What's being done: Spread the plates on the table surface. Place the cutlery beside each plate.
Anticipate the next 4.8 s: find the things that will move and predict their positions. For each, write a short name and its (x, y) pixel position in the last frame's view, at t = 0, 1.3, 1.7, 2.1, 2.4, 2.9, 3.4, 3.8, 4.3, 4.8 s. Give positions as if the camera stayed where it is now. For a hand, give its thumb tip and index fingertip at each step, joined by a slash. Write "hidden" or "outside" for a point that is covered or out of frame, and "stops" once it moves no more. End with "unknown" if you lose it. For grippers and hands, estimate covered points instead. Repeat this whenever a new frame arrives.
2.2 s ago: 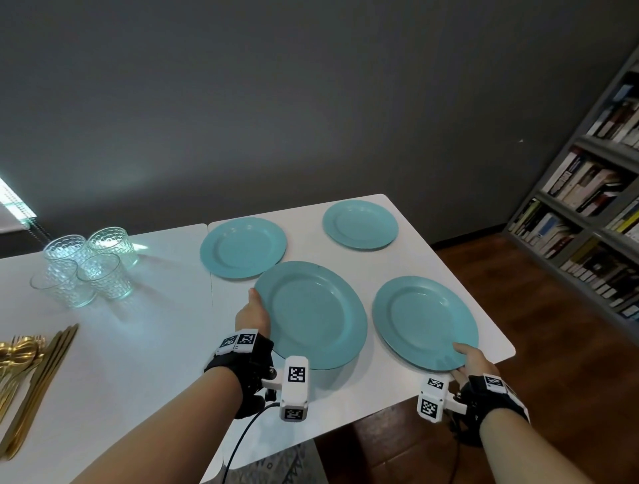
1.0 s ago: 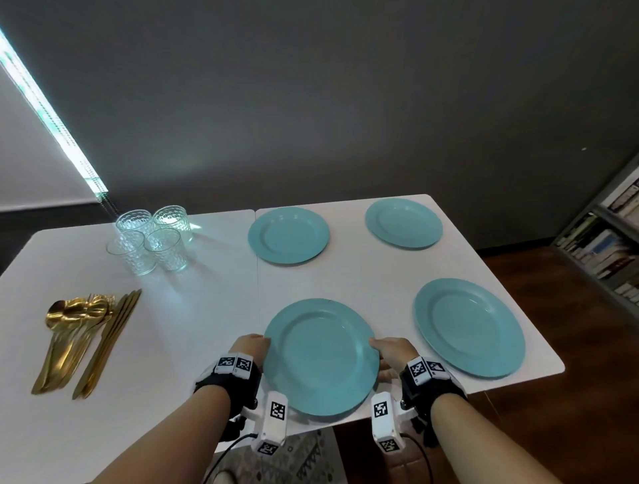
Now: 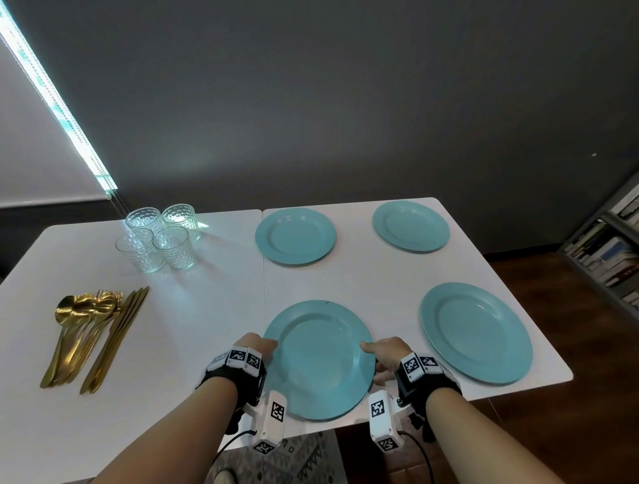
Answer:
bunch of gold forks and spoons: (80, 335) (59, 313) (63, 316) (66, 316) (69, 318) (54, 307) (132, 306) (210, 296) (267, 289) (288, 297)
gold fork: hidden hidden hidden hidden hidden hidden hidden hidden (322, 288) (388, 342)
left hand: (275, 345)/(268, 356) (92, 319)/(63, 323) (98, 338)/(70, 335) (86, 332)/(83, 341) (73, 331)/(73, 334) (84, 314)/(82, 327) (170, 313)/(164, 320) (230, 309)/(229, 301) (280, 294)/(282, 296) (299, 296)/(299, 304)
right hand: (360, 347)/(365, 356) (218, 306)/(224, 304) (203, 314)/(209, 314) (198, 315)/(202, 316) (201, 321)/(202, 322) (176, 321)/(179, 322) (164, 307)/(168, 316) (233, 302)/(230, 307) (329, 293)/(327, 297) (397, 350)/(393, 359)

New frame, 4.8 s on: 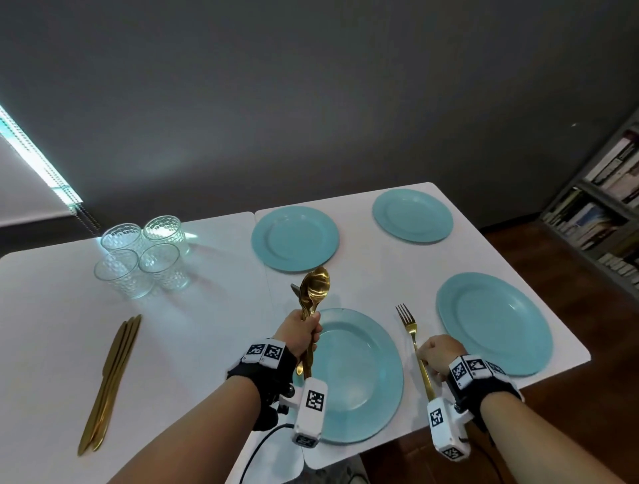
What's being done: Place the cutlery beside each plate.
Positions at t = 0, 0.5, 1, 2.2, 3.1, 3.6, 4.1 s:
bunch of gold forks and spoons: (310, 317) (305, 320) (302, 326) (214, 349) (204, 355) (247, 345) (358, 301)
gold fork: (417, 349) (399, 348) (411, 362) stops
gold spoon: hidden hidden hidden (267, 392) (274, 390) (272, 372) (272, 372)
left hand: (316, 311)/(318, 320) (315, 315)/(315, 328) (315, 325)/(313, 334) (216, 347)/(220, 346) (204, 356)/(211, 352) (250, 352)/(252, 348) (357, 305)/(364, 302)
right hand: (423, 353)/(421, 364) (406, 350)/(407, 356) (317, 319)/(321, 329) (260, 390)/(272, 390) (267, 383)/(284, 381) (254, 342)/(254, 351) (380, 290)/(382, 303)

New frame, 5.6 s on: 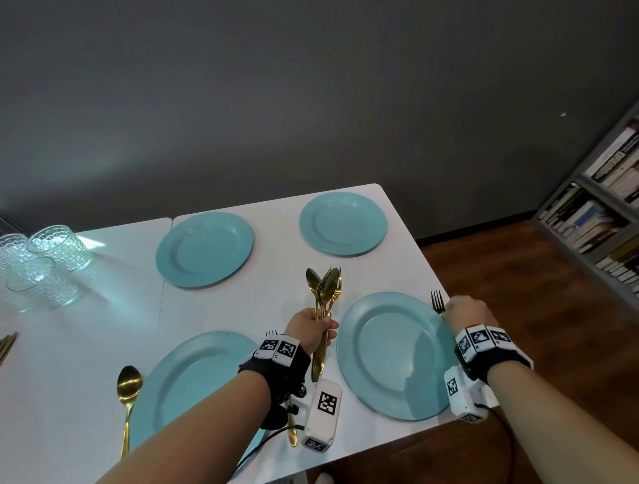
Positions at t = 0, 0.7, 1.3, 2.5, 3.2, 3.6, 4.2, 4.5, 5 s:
bunch of gold forks and spoons: (323, 317) (286, 318) (276, 334) (246, 338) (246, 336) (245, 335) (231, 306) (243, 284) (228, 228)
gold fork: (442, 311) (469, 329) stops
gold spoon: hidden hidden (337, 304) (356, 353) (359, 350) (360, 350) (366, 380) stops
left hand: (324, 316)/(331, 318) (294, 321)/(292, 322) (292, 338)/(286, 338) (253, 341)/(251, 338) (256, 340)/(254, 339) (253, 336)/(253, 337) (235, 312)/(234, 317) (244, 294)/(239, 292) (230, 229)/(233, 229)
right hand: (449, 314)/(450, 320) (287, 316)/(292, 317) (302, 303)/(299, 317) (323, 362)/(335, 363) (326, 359)/(346, 356) (316, 348)/(336, 351) (240, 306)/(242, 308) (250, 294)/(249, 298) (297, 247)/(305, 248)

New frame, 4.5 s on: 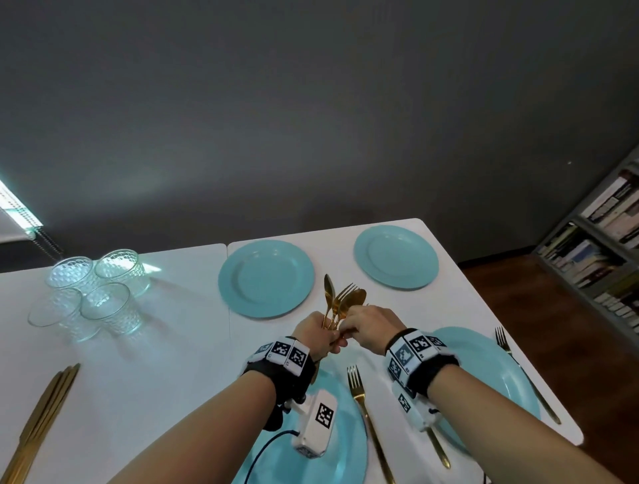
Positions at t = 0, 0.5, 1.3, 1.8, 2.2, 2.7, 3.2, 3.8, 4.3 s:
bunch of gold forks and spoons: (333, 319) (303, 260) (312, 253) (314, 254) (318, 257) (341, 258) (348, 244) stops
gold fork: hidden (360, 274) (352, 256) stops
gold spoon: hidden hidden hidden hidden hidden hidden (417, 233) (436, 243) (429, 238)
left hand: (335, 329)/(334, 328) (305, 261)/(307, 261) (312, 253)/(315, 252) (313, 254)/(316, 253) (315, 258)/(320, 256) (344, 260)/(348, 263) (349, 247)/(354, 245) (353, 243)/(354, 242) (352, 243)/(354, 242)
right hand: (342, 330)/(336, 333) (363, 280)/(368, 281) (357, 260)/(360, 259) (354, 258)/(361, 257) (338, 243)/(340, 243) (354, 257)/(349, 262) (419, 234)/(415, 240) (437, 251)/(444, 256) (428, 245)/(438, 250)

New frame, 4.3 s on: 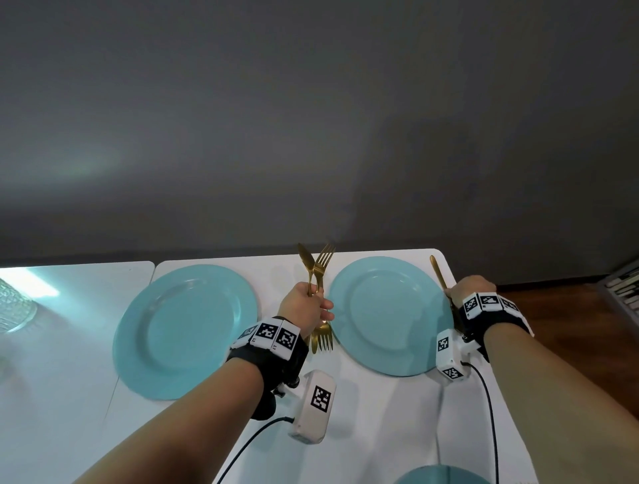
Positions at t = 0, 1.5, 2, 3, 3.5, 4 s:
bunch of gold forks and spoons: (316, 289) (129, 419) hidden hidden hidden hidden
gold spoon: hidden hidden (167, 384) (263, 311) (260, 305) (261, 300)
gold fork: hidden hidden (148, 377) (133, 310) (134, 313) (131, 318)
left hand: (318, 292)/(323, 289) (113, 436)/(137, 407) (133, 397)/(154, 369) (131, 318)/(134, 314) (136, 320)/(136, 316) (133, 326)/(133, 322)
right hand: (444, 294)/(459, 303) (126, 412)/(135, 405) (186, 368)/(185, 366) (277, 317)/(275, 328) (266, 310)/(273, 318) (266, 301)/(273, 315)

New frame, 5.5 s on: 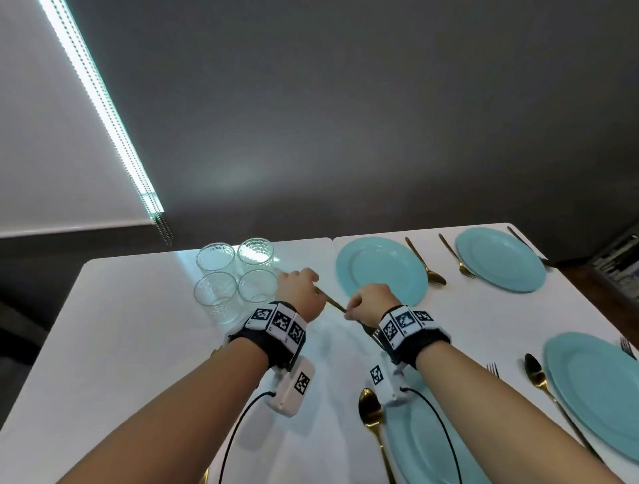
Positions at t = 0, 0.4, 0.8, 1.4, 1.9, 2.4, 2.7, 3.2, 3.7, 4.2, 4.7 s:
gold fork: (349, 313) (330, 297) (321, 282) (332, 269) stops
bunch of gold knives: (238, 378) (238, 378) (238, 378) (238, 378) (238, 378) (210, 394) (207, 411) (230, 431) (295, 453) (308, 446) (293, 437)
left hand: (321, 293)/(315, 276) (287, 278)/(296, 274) (291, 264)/(300, 262) (295, 266)/(302, 264) (299, 298)/(305, 294) (227, 413)/(200, 400) (206, 439)/(199, 439) (222, 451)/(220, 447) (295, 457)/(305, 469) (307, 456)/(309, 452) (291, 447)/(297, 444)
right hand: (346, 316)/(347, 315) (329, 298)/(337, 305) (324, 283)/(327, 286) (329, 271)/(340, 274) (333, 271)/(348, 275) (332, 329)/(356, 320) (313, 379)/(336, 373) (308, 455)/(321, 463) (310, 436)/(307, 444) (309, 448)/(314, 458) (353, 460)/(356, 481)

